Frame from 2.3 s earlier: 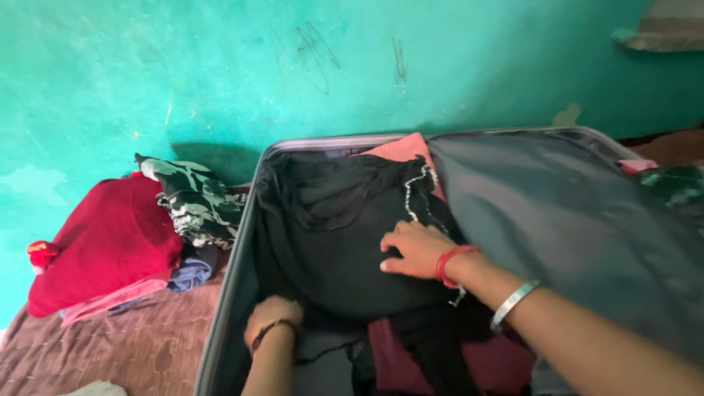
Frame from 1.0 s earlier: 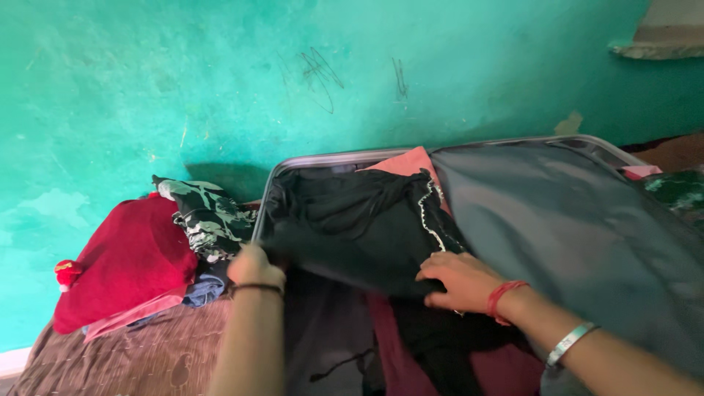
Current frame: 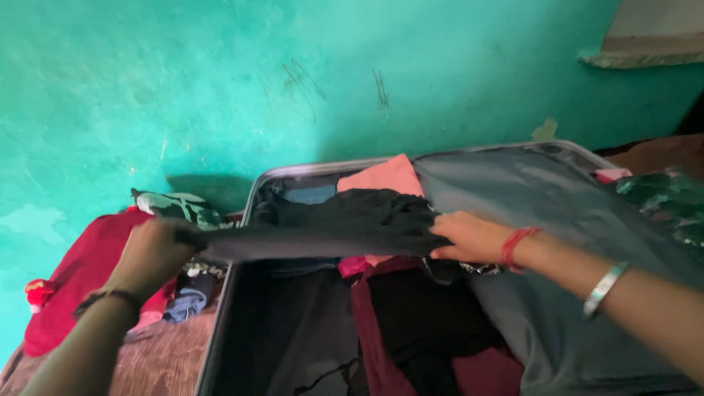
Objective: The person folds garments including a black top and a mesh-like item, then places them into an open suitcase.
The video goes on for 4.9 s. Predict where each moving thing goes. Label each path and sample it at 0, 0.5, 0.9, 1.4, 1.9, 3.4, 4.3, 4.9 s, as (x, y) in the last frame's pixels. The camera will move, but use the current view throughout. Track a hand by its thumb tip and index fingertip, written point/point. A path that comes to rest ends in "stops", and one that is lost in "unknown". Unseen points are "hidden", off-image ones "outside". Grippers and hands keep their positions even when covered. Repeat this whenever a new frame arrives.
black top with white trim: (330, 231) (324, 229) (315, 213) (312, 215) (315, 214) (296, 221) (290, 196) (309, 213)
left hand: (200, 242)/(200, 233) (167, 242)/(182, 235) (193, 204)/(193, 199) (193, 193)/(176, 194) (320, 252)/(304, 208) (292, 185)/(295, 188) (305, 172)/(303, 155) (276, 152)/(290, 166)
right hand: (430, 257)/(431, 232) (456, 222)/(452, 223) (448, 170)/(445, 177) (424, 166)/(424, 169) (339, 250)/(329, 216) (306, 256)/(312, 236) (305, 145)/(294, 161) (322, 125)/(299, 139)

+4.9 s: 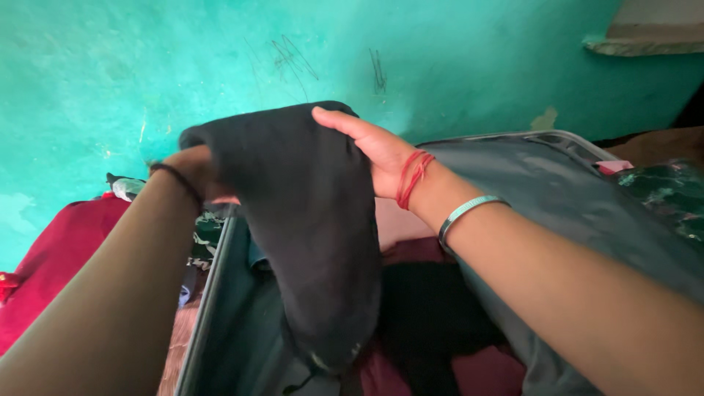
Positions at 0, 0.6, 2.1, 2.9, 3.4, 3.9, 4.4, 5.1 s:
black top with white trim: (306, 209) (305, 216) (297, 309) (301, 303) (302, 322) (282, 320) (282, 331) (347, 249)
left hand: (270, 143)/(285, 159) (266, 109)/(289, 120) (249, 265)/(242, 266) (277, 288)/(245, 295) (284, 299)/(273, 317) (260, 289)/(244, 294) (282, 303)/(258, 327) (324, 220)/(344, 222)
right hand: (320, 114)/(295, 129) (325, 96)/(300, 118) (316, 258)/(318, 265) (318, 260)/(335, 232) (297, 311)/(297, 277) (282, 308)/(292, 284) (303, 299)/(333, 285) (372, 201)/(357, 209)

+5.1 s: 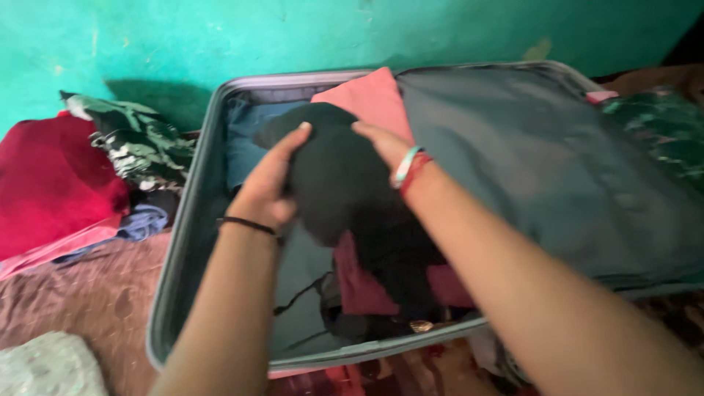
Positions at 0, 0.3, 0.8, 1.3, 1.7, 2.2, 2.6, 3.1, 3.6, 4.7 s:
black top with white trim: (330, 171) (396, 237) (392, 238) (395, 235) (395, 238) (404, 236) (399, 232) (395, 231) (398, 233) (404, 242)
left hand: (307, 131)/(327, 137) (363, 204)/(369, 215) (364, 221)/(346, 235) (387, 204)/(373, 185) (383, 206)/(365, 184) (396, 206)/(370, 185) (432, 281)/(390, 208) (407, 305)/(375, 219) (405, 181)/(384, 169) (392, 192)/(376, 182)
right hand: (357, 124)/(341, 133) (422, 189)/(439, 191) (434, 197)/(429, 184) (394, 199)/(399, 180) (390, 202)/(407, 185) (420, 194)/(422, 184) (421, 211)/(426, 192) (406, 221)/(414, 194) (380, 220)/(380, 185) (393, 209)/(397, 185)

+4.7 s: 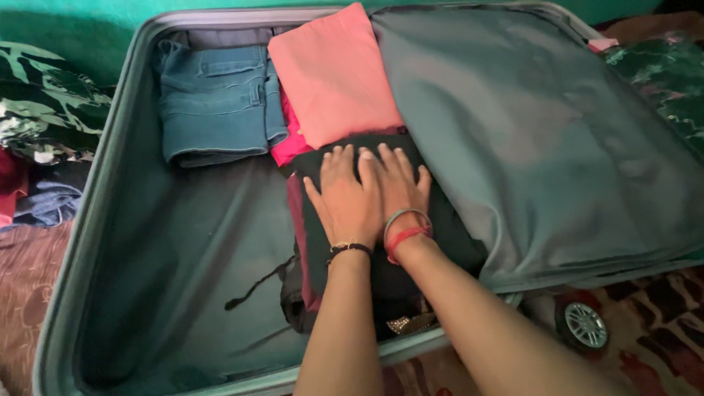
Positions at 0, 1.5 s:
black top with white trim: (380, 220) (362, 219)
left hand: (365, 161)/(346, 147) (321, 174)/(294, 216)
right hand: (367, 180)/(372, 151) (381, 163)/(398, 154)

